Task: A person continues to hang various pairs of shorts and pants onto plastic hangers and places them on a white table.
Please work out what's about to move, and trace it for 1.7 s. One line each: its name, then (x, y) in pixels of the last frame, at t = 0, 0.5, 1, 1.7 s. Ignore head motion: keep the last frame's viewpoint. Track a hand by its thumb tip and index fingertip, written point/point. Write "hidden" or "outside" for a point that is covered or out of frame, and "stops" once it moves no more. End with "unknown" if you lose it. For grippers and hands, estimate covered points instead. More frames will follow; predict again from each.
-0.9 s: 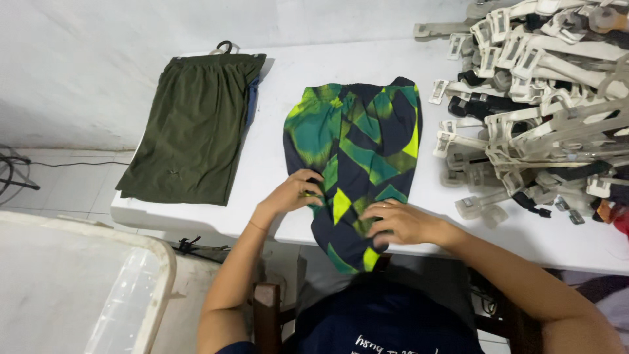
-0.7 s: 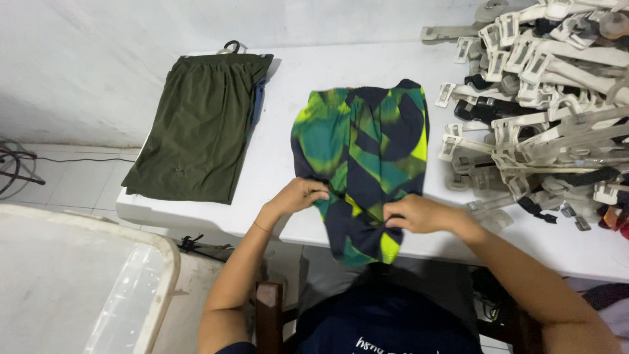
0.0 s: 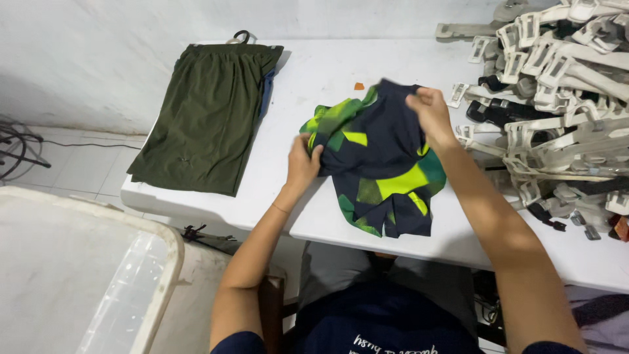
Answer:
left hand: (324, 148)/(313, 141) (355, 239)/(363, 208) (393, 209)/(351, 161) (350, 186)/(350, 174)
right hand: (406, 99)/(418, 97) (401, 198)/(397, 195) (418, 120)/(409, 109) (443, 119)/(432, 97)

